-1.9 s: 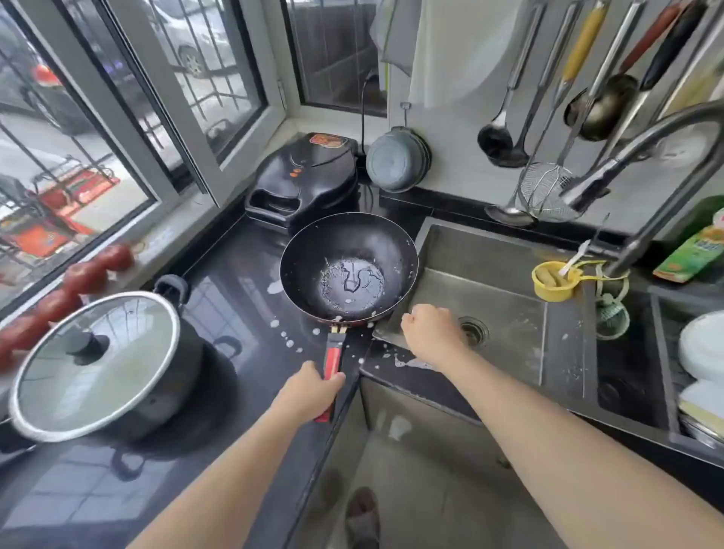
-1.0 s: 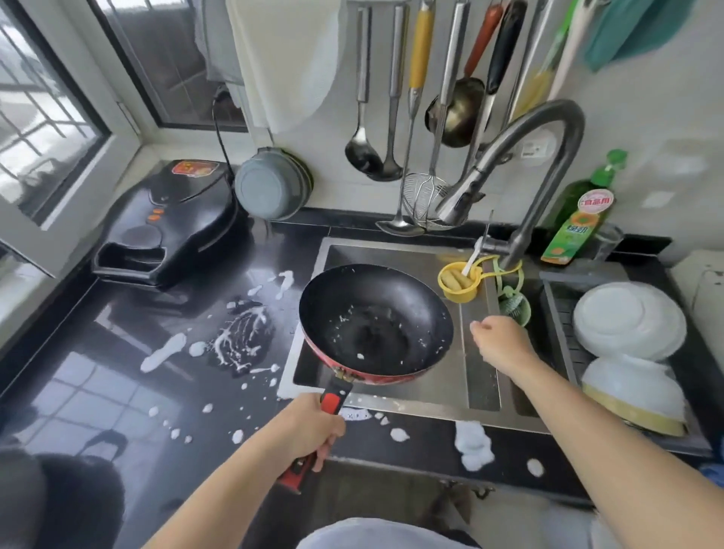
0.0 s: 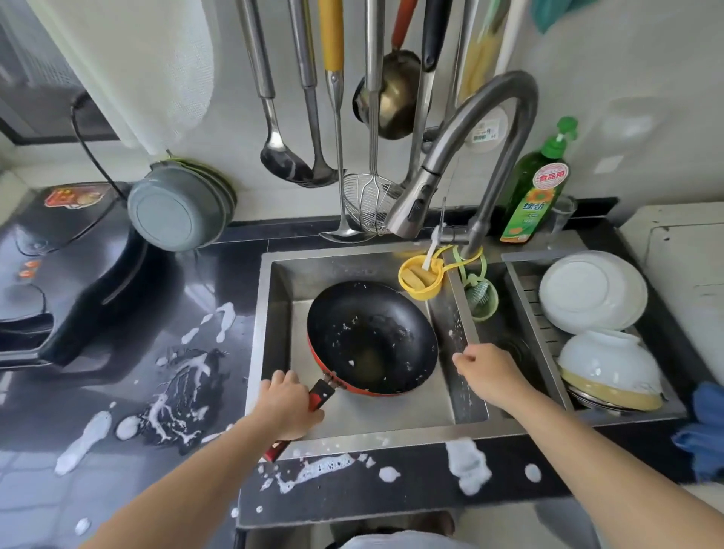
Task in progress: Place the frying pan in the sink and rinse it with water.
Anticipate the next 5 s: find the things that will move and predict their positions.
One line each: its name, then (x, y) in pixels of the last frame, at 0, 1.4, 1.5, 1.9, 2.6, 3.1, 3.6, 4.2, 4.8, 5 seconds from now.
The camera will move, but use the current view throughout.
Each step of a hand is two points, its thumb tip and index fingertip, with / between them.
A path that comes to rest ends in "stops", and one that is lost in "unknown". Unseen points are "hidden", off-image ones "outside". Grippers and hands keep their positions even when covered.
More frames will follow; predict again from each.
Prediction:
black and red frying pan: (371, 338) (389, 337) (389, 337) (389, 337) (389, 337) (385, 337) (381, 339) (381, 347) (382, 340) (383, 340)
steel pull-out faucet spray head: (413, 206) (413, 206) (413, 206) (413, 206) (413, 206) (413, 206) (414, 265) (352, 292) (389, 262) (397, 257)
left hand: (322, 407)/(302, 401) (367, 273)/(376, 285) (376, 266)/(381, 283) (386, 286)/(407, 290) (362, 338)/(366, 347) (314, 384)/(320, 394) (298, 408)/(299, 392) (308, 402)/(300, 400) stops
right hand: (458, 353)/(468, 376) (551, 209)/(552, 202) (546, 198)/(555, 182) (535, 177)/(550, 162) (465, 240)/(466, 221) (447, 231)/(432, 200) (402, 226)/(415, 237) (354, 267)/(359, 271) (396, 243)/(401, 242) (399, 243)/(406, 241)

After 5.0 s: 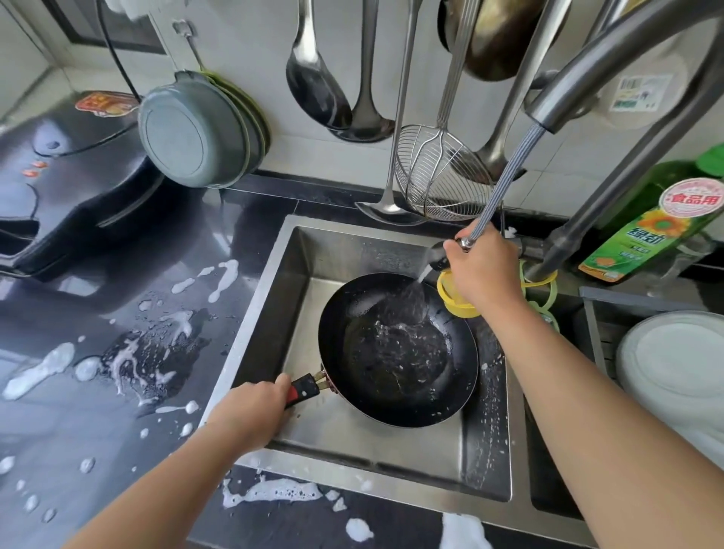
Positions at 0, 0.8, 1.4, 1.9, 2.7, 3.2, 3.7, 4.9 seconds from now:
steel pull-out faucet spray head: (442, 255) (418, 281) (454, 364) (473, 337) (393, 287) (395, 282) (421, 300) (434, 291)
right hand: (450, 238)/(459, 238) (424, 255)/(435, 259) (460, 323)/(480, 338) (477, 301)/(498, 313) (419, 259)/(424, 268) (418, 256)/(425, 266) (438, 273)/(451, 291) (481, 312)/(459, 290)

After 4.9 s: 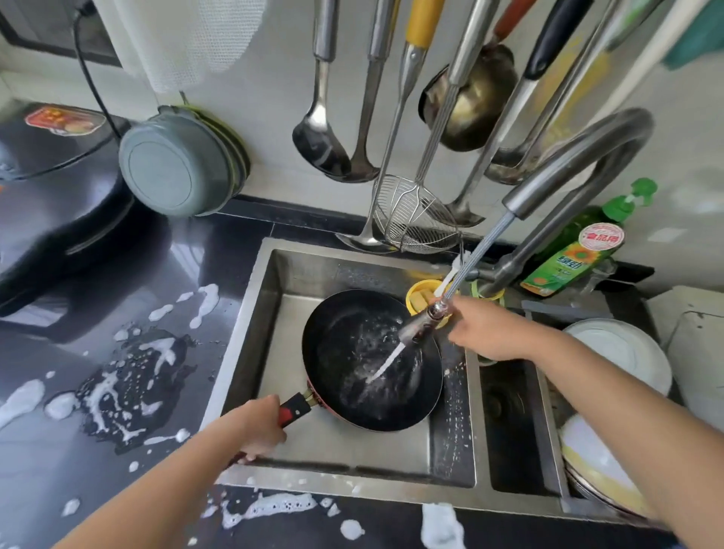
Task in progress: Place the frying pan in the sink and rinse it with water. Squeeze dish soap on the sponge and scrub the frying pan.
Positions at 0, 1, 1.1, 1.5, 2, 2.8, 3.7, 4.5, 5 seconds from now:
black and red frying pan: (372, 360) (322, 356) (321, 357) (343, 357) (357, 360) (368, 360) stops
green dish soap pump bottle: (575, 255) (575, 255) (575, 255) (575, 255) (575, 255) (575, 255) (562, 257) (539, 392) (465, 470)
steel pull-out faucet spray head: (422, 323) (464, 253) stops
left hand: (274, 431)/(274, 422) (296, 511)/(294, 491) (292, 510)/(291, 501) (312, 527)/(307, 525) (286, 490)/(279, 476) (266, 421)/(267, 406) (423, 457)/(416, 447) (526, 483)/(452, 378) outside/(440, 461)
right hand: (452, 332)/(433, 313) (478, 339)/(464, 320) (477, 343)/(462, 330) (474, 369)/(459, 361) (466, 389)/(462, 387) (476, 386)/(468, 376) (567, 256)/(602, 221) (559, 380)/(587, 337) (612, 325)/(536, 315)

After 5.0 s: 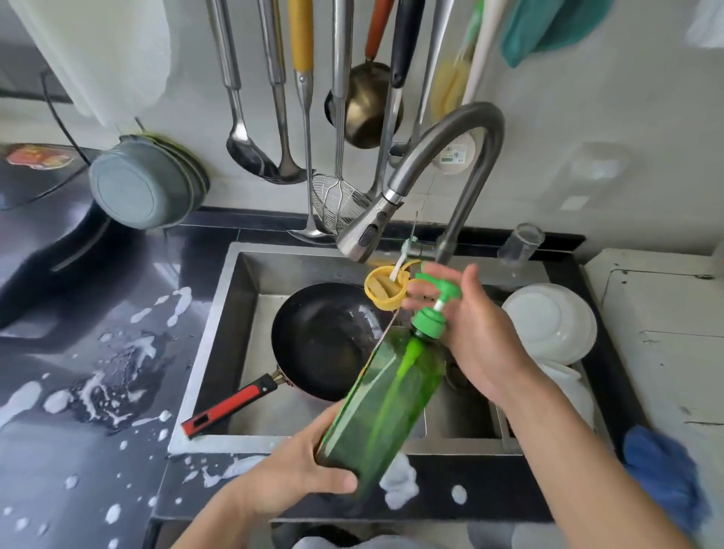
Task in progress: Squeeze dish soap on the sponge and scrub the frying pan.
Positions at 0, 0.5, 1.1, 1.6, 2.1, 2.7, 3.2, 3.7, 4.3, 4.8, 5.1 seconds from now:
green dish soap pump bottle: (385, 405) (380, 395) (375, 401) (447, 348) (514, 248) (492, 223) (503, 231) stops
yellow sponge: (382, 286) (382, 286) (382, 286) (382, 286) (382, 286) (382, 286) (382, 286) (382, 286) (375, 278) (369, 270) (343, 374)
left hand: (360, 481)/(367, 403) (350, 432)/(358, 416) (356, 439)/(360, 423) (422, 393)/(390, 352) (417, 362)/(396, 306) (359, 379)/(332, 344) (362, 376)/(343, 348) (263, 391)/(270, 370) (271, 391)/(260, 385) stops
right hand: (465, 268)/(422, 271) (428, 275)/(408, 287) (404, 282)/(388, 299) (464, 301)/(470, 299) (511, 238)/(539, 209) (501, 225)/(514, 188) (522, 235)/(539, 217) (391, 339)/(385, 334) (377, 281)/(381, 270) (371, 277)/(370, 262) (345, 373)/(340, 352)

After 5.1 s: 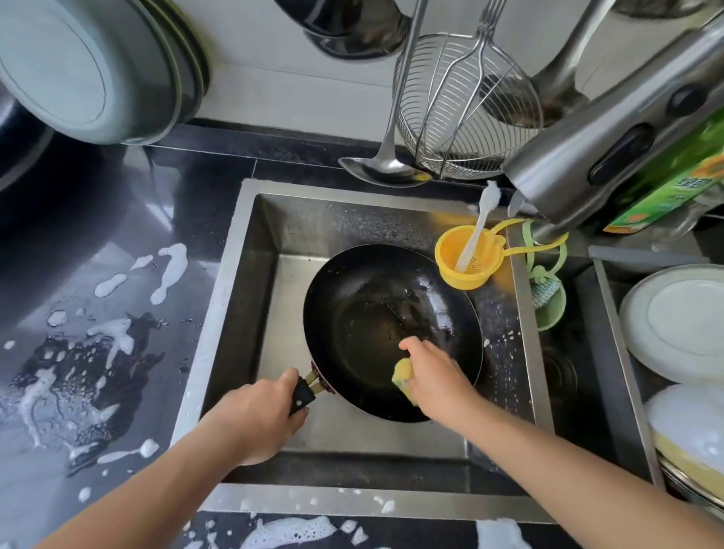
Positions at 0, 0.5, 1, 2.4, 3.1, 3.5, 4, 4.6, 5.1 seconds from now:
yellow sponge: (404, 376) (345, 382) (424, 356) (350, 392) (457, 359) (330, 397) (377, 423) (324, 378) (330, 376)
left hand: (311, 405)/(296, 394) (312, 404)/(298, 392) (311, 401)/(296, 392) (309, 403)/(295, 390) (311, 402)/(294, 394) (307, 404)/(293, 394) (293, 410)/(277, 405) (300, 412)/(283, 401) (300, 412)/(283, 401)
right hand: (409, 376)/(401, 346) (351, 385)/(343, 378) (430, 354)/(433, 349) (367, 390)/(361, 406) (469, 387)/(458, 377) (369, 393)/(333, 385) (422, 415)/(399, 428) (339, 404)/(323, 373) (332, 367)/(330, 374)

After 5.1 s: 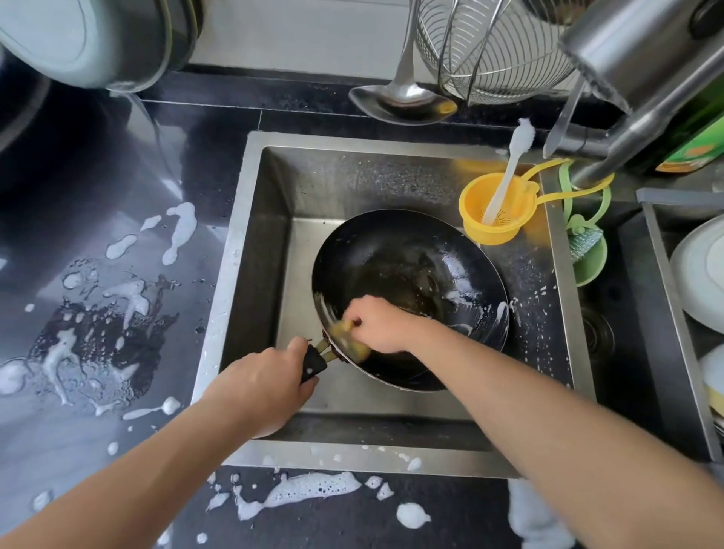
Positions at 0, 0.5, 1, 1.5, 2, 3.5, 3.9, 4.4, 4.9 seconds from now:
black and red frying pan: (409, 299) (411, 303) (413, 306) (417, 311) (416, 315) stops
yellow sponge: (348, 340) (356, 319) (360, 361) (415, 398) (376, 383) (358, 370) (392, 232) (395, 229) (337, 327)
left hand: (318, 373)/(300, 362) (314, 371)/(297, 362) (315, 374)/(302, 363) (310, 377)/(299, 366) (309, 377)/(296, 368) (308, 379)/(300, 367) (306, 379)/(295, 370) (306, 375)/(295, 369) (301, 375)/(300, 368)
right hand: (350, 331)/(348, 337) (368, 312)/(356, 318) (371, 349)/(349, 350) (432, 378)/(403, 389) (396, 368)/(367, 373) (374, 361)/(350, 365) (392, 232)/(398, 233) (390, 252)/(386, 237) (344, 322)/(337, 321)

